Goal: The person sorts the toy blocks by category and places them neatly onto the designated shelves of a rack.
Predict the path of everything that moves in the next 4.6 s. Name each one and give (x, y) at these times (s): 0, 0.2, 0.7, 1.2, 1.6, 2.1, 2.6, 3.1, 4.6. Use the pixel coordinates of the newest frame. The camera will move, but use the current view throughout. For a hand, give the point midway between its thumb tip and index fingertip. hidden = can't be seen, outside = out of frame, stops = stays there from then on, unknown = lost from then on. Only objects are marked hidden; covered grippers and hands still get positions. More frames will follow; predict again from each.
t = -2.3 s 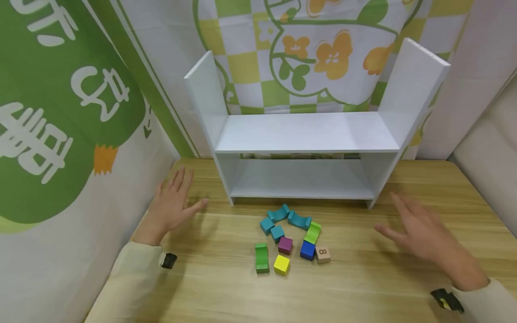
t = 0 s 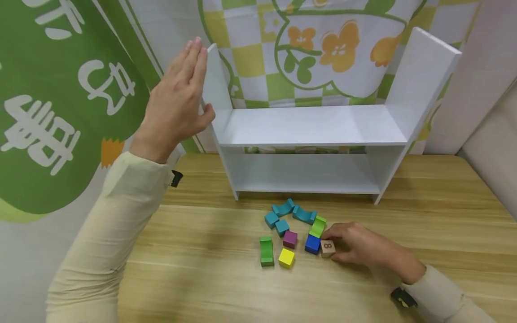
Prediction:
wooden cube with number 8: (328, 248) (328, 248) (328, 246) (321, 223) (302, 195) (273, 165) (254, 141) (243, 135) (242, 133)
right hand: (318, 246) (317, 247) (318, 243) (310, 225) (294, 198) (266, 169) (246, 146) (238, 139) (273, 167)

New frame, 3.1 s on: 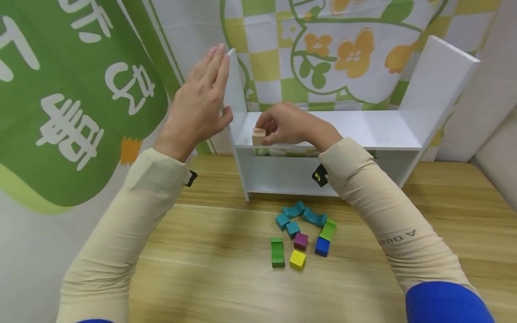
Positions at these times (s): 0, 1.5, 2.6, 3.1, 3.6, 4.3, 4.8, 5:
dark blue cube: (322, 247) (322, 247) (322, 247) (322, 247) (319, 244) (317, 244) (314, 226) (312, 211)
right hand: (253, 140) (288, 169) (324, 241) (320, 245) (313, 242) (309, 242) (307, 225) (305, 212)

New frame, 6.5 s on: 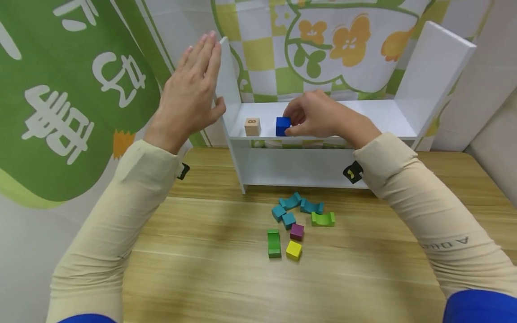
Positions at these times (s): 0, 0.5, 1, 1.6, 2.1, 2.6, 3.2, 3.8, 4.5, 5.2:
purple cube: (297, 232) (297, 232) (297, 232) (297, 232) (297, 232) (297, 232) (298, 232) (299, 231) (306, 198) (309, 148)
right hand: (278, 129) (278, 128) (280, 123) (282, 161) (291, 199) (292, 225) (289, 232) (290, 228) (300, 197) (304, 149)

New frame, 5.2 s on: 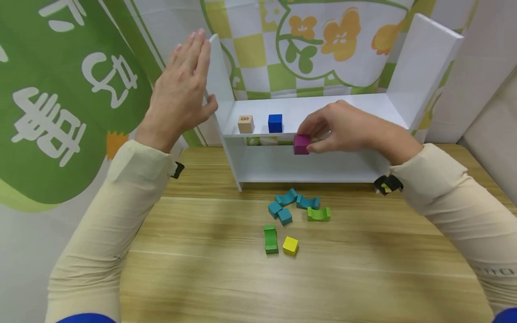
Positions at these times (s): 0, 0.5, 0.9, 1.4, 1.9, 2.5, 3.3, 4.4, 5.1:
purple cube: (301, 144) (304, 122) stops
right hand: (297, 145) (298, 124) (297, 124) (296, 121) (296, 121) (290, 157) (280, 201) (277, 216) (279, 215)

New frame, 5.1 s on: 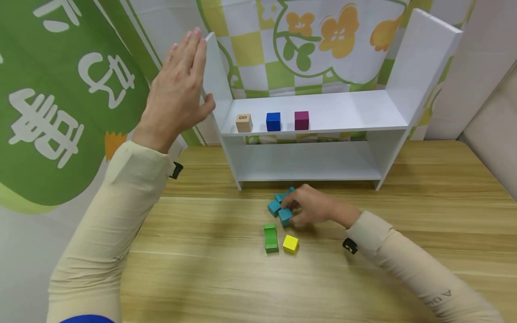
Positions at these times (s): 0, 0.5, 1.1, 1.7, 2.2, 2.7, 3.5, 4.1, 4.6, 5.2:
teal cube: (285, 216) (291, 202) (301, 177) (321, 145) (331, 124) (331, 119) stops
right hand: (278, 214) (284, 203) (295, 178) (315, 147) (323, 126) (323, 121) (323, 118) (319, 111) (304, 149) (291, 202)

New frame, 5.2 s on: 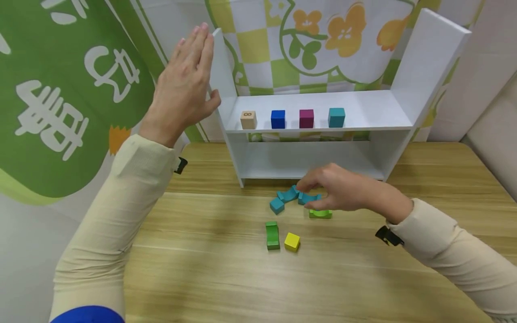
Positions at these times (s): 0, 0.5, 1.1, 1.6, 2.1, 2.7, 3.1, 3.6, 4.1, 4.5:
yellow cube: (292, 241) (292, 241) (292, 241) (296, 239) (307, 225) (337, 184) (359, 148) (365, 117) stops
right hand: (294, 200) (287, 230) (283, 241) (286, 236) (297, 222) (327, 184) (349, 149) (355, 115) stops

